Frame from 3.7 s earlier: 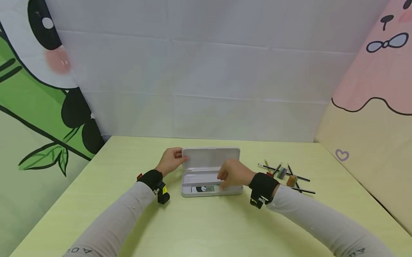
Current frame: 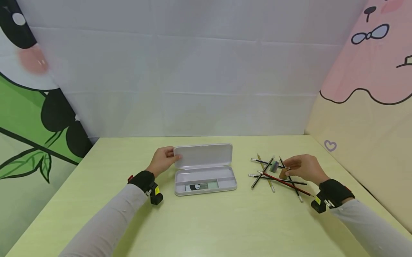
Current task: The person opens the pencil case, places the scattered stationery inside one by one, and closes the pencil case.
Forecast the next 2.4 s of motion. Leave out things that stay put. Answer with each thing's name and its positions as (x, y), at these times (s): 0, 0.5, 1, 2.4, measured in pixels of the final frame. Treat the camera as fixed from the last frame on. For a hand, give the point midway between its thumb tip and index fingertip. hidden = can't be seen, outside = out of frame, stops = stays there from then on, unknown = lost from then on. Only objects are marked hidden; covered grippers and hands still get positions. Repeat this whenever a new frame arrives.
brown eraser: (284, 174) (284, 174) (284, 173) (261, 162)
right hand: (277, 169) (279, 171) (279, 170) (256, 161)

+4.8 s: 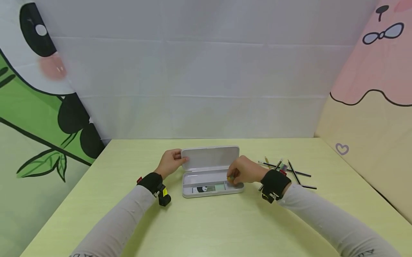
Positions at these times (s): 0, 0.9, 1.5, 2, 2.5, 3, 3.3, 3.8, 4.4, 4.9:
right hand: (225, 180) (226, 181) (219, 182) (219, 181) (219, 182) (225, 180) (230, 178) (243, 174) (265, 162) (278, 162)

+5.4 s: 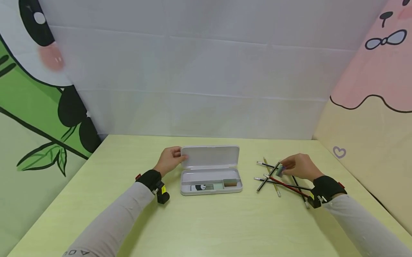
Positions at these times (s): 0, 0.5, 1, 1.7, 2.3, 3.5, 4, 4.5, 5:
purple and green eraser: (281, 170) (281, 170) (281, 170) (275, 164) (264, 163) (251, 168) (244, 174) (239, 180) (232, 183)
right hand: (276, 167) (275, 169) (275, 169) (270, 163) (258, 162) (244, 168) (237, 173) (234, 179) (228, 182)

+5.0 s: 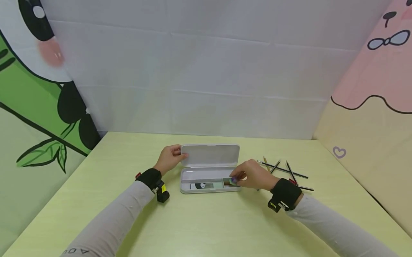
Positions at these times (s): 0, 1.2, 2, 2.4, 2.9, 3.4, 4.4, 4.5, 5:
right hand: (228, 180) (221, 182) (222, 183) (222, 183) (220, 184) (224, 182) (254, 174) (257, 174) (268, 179)

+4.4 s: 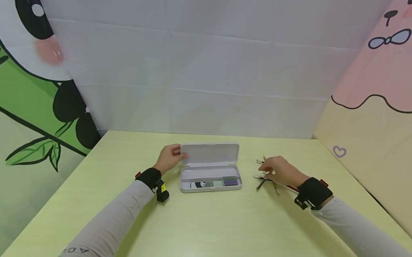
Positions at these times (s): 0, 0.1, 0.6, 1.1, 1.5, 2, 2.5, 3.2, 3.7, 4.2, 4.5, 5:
red pencil: (291, 188) (291, 188) (291, 188) (289, 186) (289, 186) (287, 182) (276, 173) (256, 167) (245, 166) (233, 166) (226, 166) (218, 167)
right hand: (256, 173) (259, 173) (270, 177) (275, 181) (274, 183) (273, 179) (263, 172) (242, 167) (231, 166) (218, 165) (213, 166) (204, 167)

